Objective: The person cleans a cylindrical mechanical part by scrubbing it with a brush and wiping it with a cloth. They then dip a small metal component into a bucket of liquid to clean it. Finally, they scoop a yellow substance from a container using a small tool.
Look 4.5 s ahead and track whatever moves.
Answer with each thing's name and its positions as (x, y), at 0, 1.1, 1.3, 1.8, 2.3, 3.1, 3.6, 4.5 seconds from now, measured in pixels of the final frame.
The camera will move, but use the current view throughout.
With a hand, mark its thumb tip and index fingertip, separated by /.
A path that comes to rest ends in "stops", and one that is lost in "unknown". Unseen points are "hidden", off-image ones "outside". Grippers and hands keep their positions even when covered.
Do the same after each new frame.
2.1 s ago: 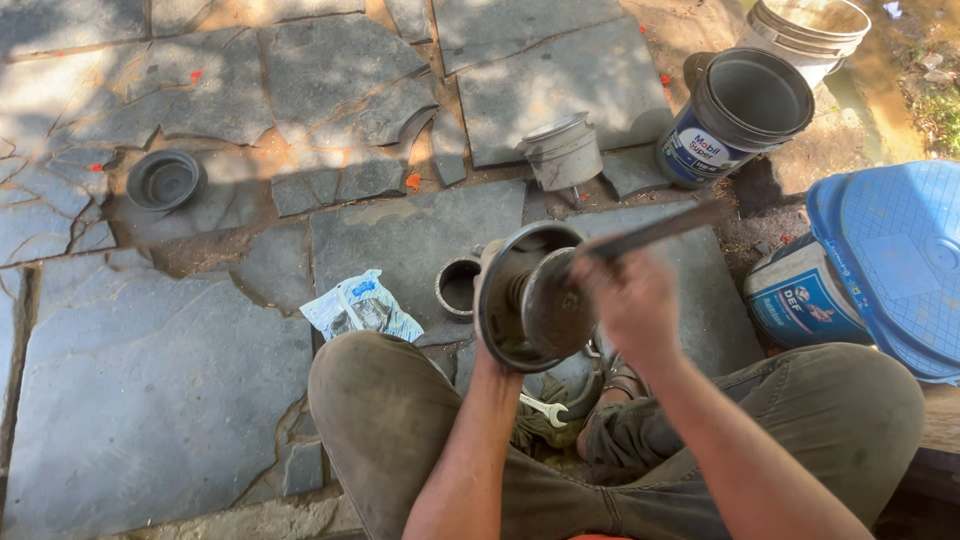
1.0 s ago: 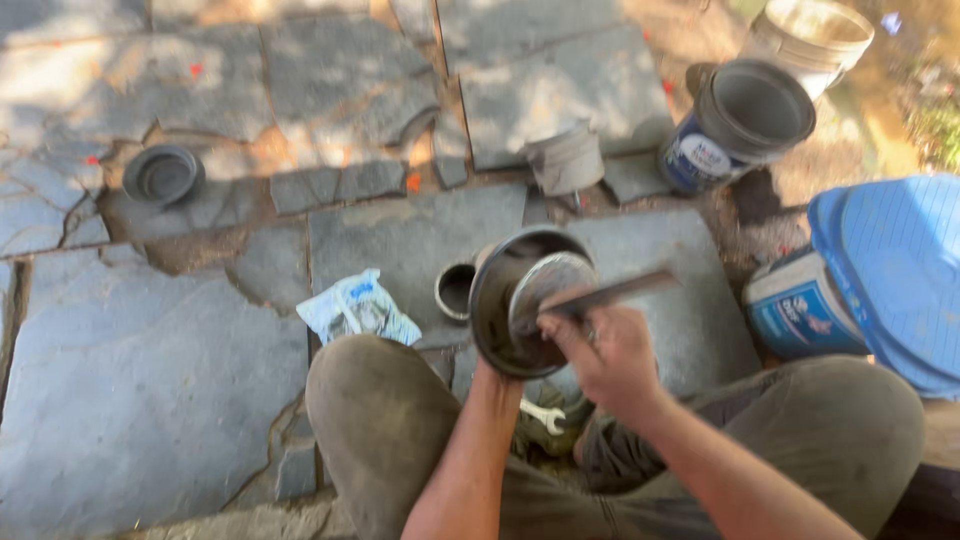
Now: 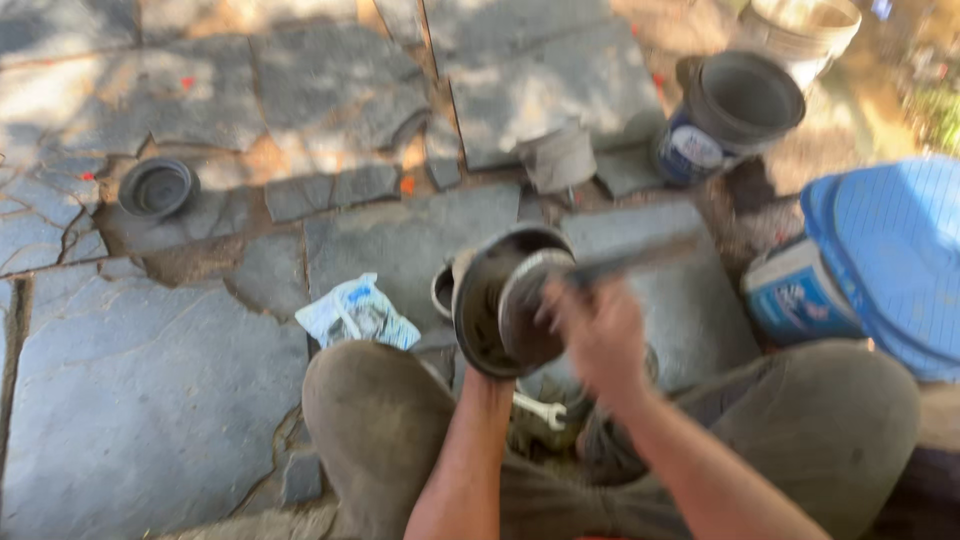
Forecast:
round metal brake chamber housing with spring and disc: (514, 301) (544, 310) (527, 310) (521, 291) (518, 291) (522, 298) (520, 314) (495, 294)
flat metal scraper blade: (627, 261) (628, 193) (692, 213) (658, 239) (644, 223) (648, 237) (649, 267) (629, 273)
left hand: (463, 275)/(503, 254) (505, 283)/(537, 267) (491, 284)/(522, 264) (489, 284)/(520, 266) (485, 283)/(518, 265) stops
right hand: (554, 283)/(554, 281) (588, 221)/(581, 212) (617, 231)/(615, 223) (587, 263)/(576, 261) (578, 253)/(573, 254) (582, 266)/(575, 271) (602, 265)/(599, 261) (580, 305)/(584, 295)

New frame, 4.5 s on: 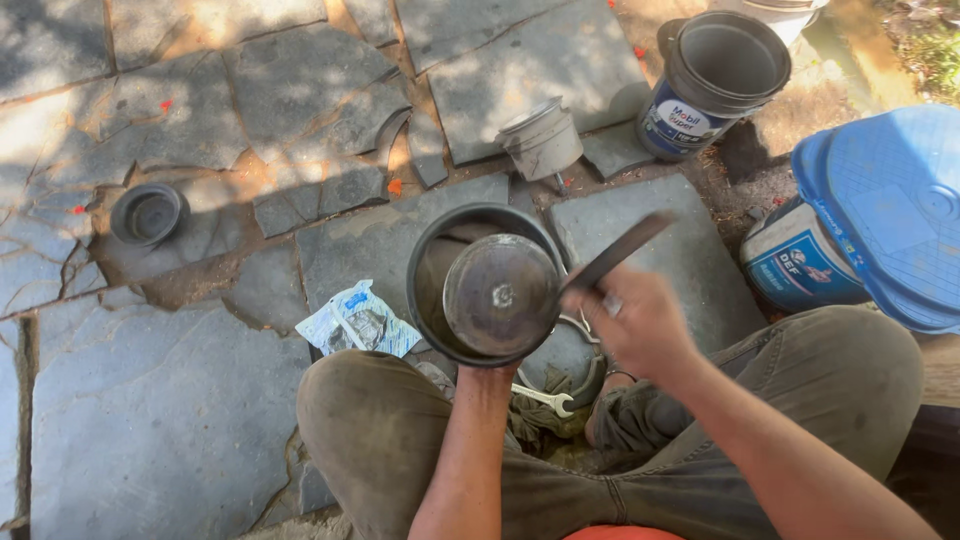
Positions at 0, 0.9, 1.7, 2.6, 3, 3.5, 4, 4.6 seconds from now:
round metal brake chamber housing with spring and disc: (486, 285) (501, 277) (503, 278) (501, 321) (552, 287) (451, 282) (393, 264) (376, 265)
flat metal scraper blade: (615, 253) (632, 209) (608, 223) hidden hidden (599, 315) (592, 306) (592, 306)
left hand: (469, 273)/(506, 251) (472, 273)/(509, 252) (473, 265)/(514, 245) (446, 312)/(481, 275) (475, 300)/(469, 233) (402, 252)/(411, 254) (385, 230)/(365, 252) (383, 260)/(344, 251)
right hand: (568, 290)/(572, 280) (570, 260)/(576, 273) (538, 278)/(541, 280) (616, 322)/(612, 294) (606, 317)/(596, 291) (610, 308)/(599, 281) (593, 305)/(578, 274) (615, 290)/(602, 262)

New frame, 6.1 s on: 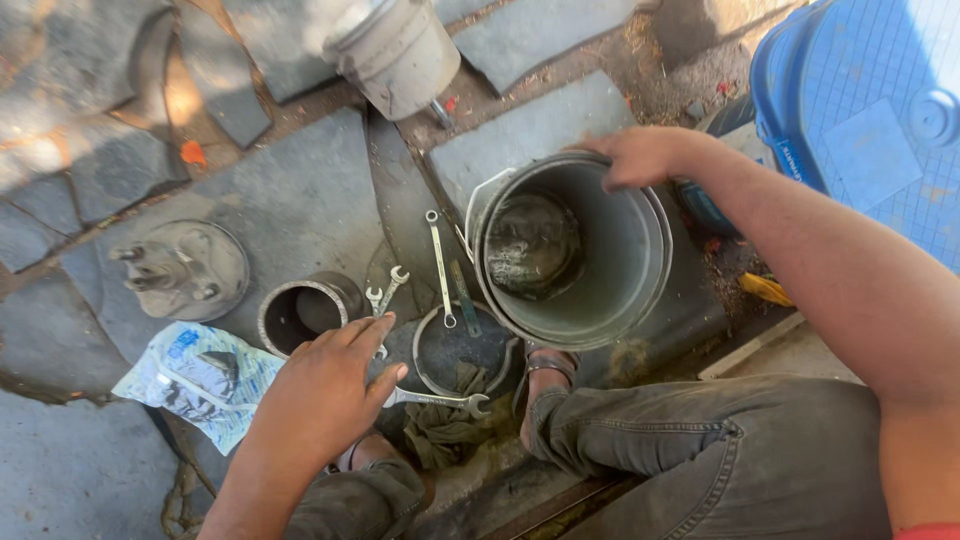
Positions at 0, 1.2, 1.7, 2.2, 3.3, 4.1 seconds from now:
small dark metal component: hidden hidden hidden hidden (560, 185) (543, 195)
left hand: (400, 369)/(388, 308) (375, 379)/(358, 325) (371, 382)/(352, 328) (373, 382)/(357, 326) (527, 159)/(580, 159) (546, 202)/(544, 185)
right hand: (605, 188)/(577, 147) (550, 243)/(552, 234) (544, 303)/(541, 296) (560, 292)/(557, 289) (578, 195)/(565, 177) (620, 198)/(606, 163)

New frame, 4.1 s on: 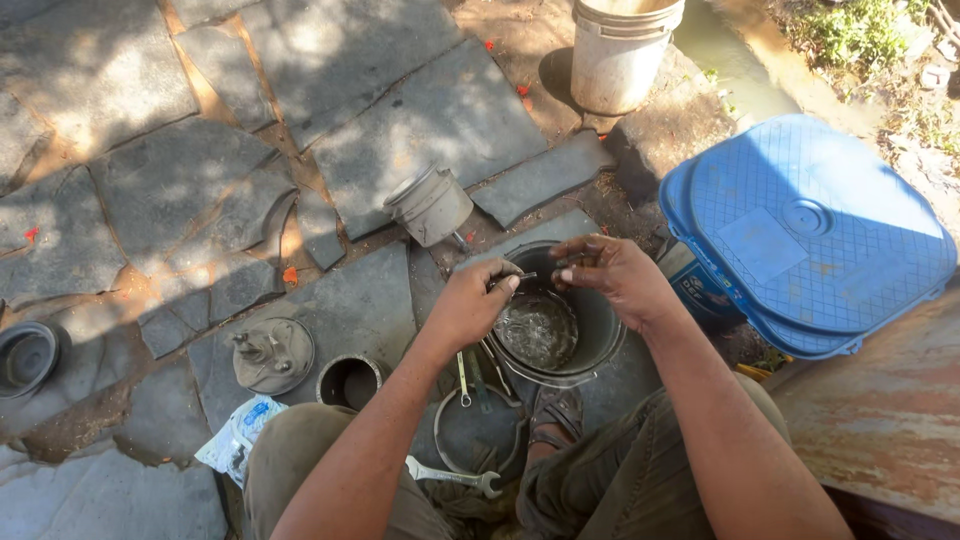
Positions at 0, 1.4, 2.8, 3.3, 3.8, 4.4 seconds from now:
small dark metal component: (514, 278) (527, 275) (531, 278) (535, 283) (529, 278) (527, 285)
left hand: (515, 281)/(516, 272) (518, 263)/(522, 287) (525, 263)/(521, 298) (525, 270)/(511, 297) stops
right hand: (565, 277)/(555, 256) (539, 285)/(535, 264) (542, 286)/(546, 271) (548, 267)/(571, 300) (528, 286)/(543, 271) (526, 286)/(542, 275)

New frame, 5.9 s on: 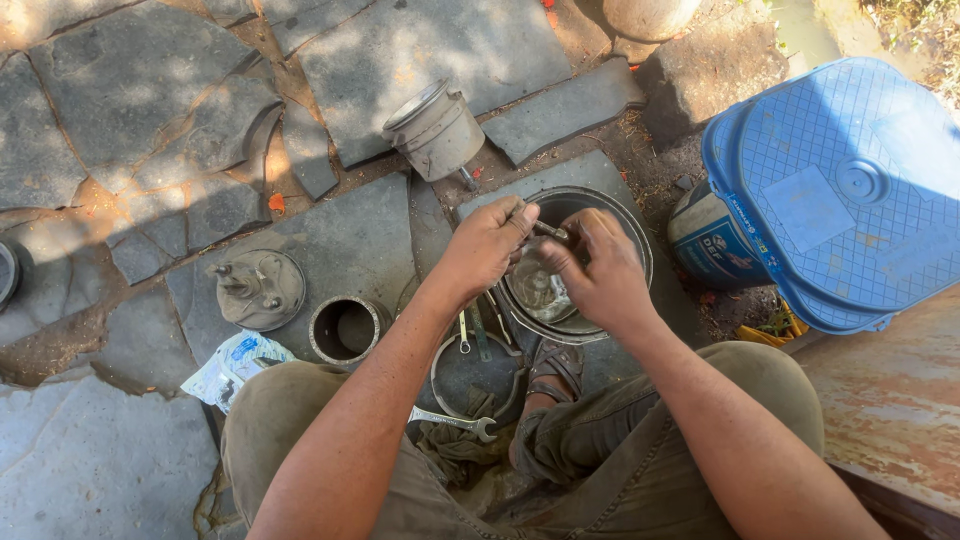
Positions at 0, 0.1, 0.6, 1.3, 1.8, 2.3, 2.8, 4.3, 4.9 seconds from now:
small dark metal component: (546, 229) (545, 228) (542, 230) (546, 231) (541, 229) (538, 231) (537, 229) (550, 220) (472, 255)
left hand: (534, 207)/(532, 234) (539, 207)/(531, 234) (537, 209)/(540, 231) (539, 214)/(538, 236) (540, 213)/(539, 239) (539, 211)/(541, 235) (545, 213)/(536, 239) (528, 203)/(524, 246) (494, 250)/(475, 249)
right hand: (554, 253)/(573, 243) (562, 227)/(570, 277) (549, 233)/(565, 263) (558, 227)/(564, 262) (554, 224)/(552, 247) (539, 243)/(556, 236) (541, 238)/(559, 235) (548, 232)/(553, 217) (530, 269)/(547, 263)

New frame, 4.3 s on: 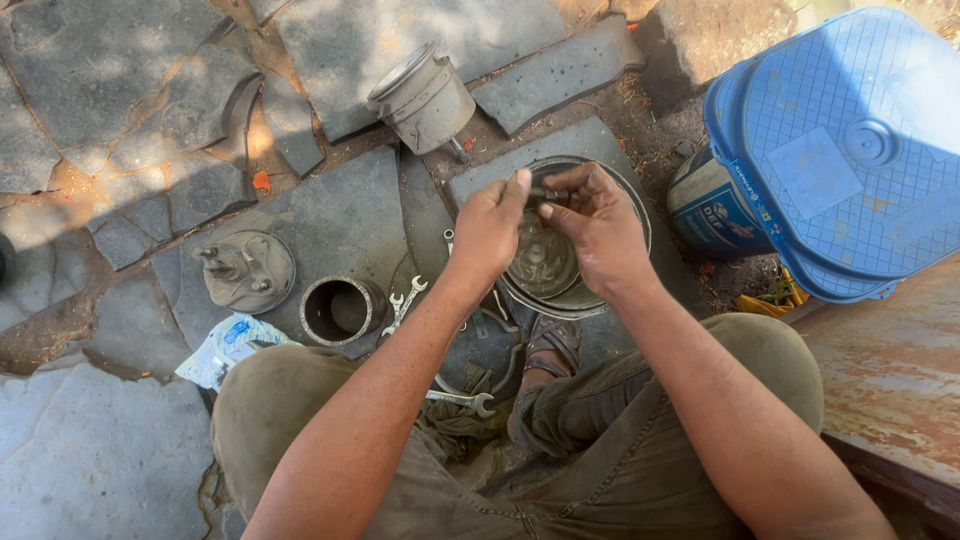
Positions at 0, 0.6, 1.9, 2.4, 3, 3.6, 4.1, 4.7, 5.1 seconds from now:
small dark metal component: (546, 193) (464, 231) (564, 189) (558, 179) (554, 175) stops
left hand: (523, 175)/(519, 221) (487, 226)/(468, 225) (564, 199)/(554, 183) (563, 189)/(548, 175) (545, 163)/(520, 184) (543, 163)/(516, 184) (541, 162)/(516, 187) (535, 165)/(512, 188) (533, 165)/(510, 190)
right hand: (544, 207)/(549, 190) (526, 242)/(543, 236) (588, 183)/(588, 170) (586, 161)/(580, 162) (570, 169)/(567, 157) (571, 168)/(567, 163) (570, 176)/(569, 168) stops

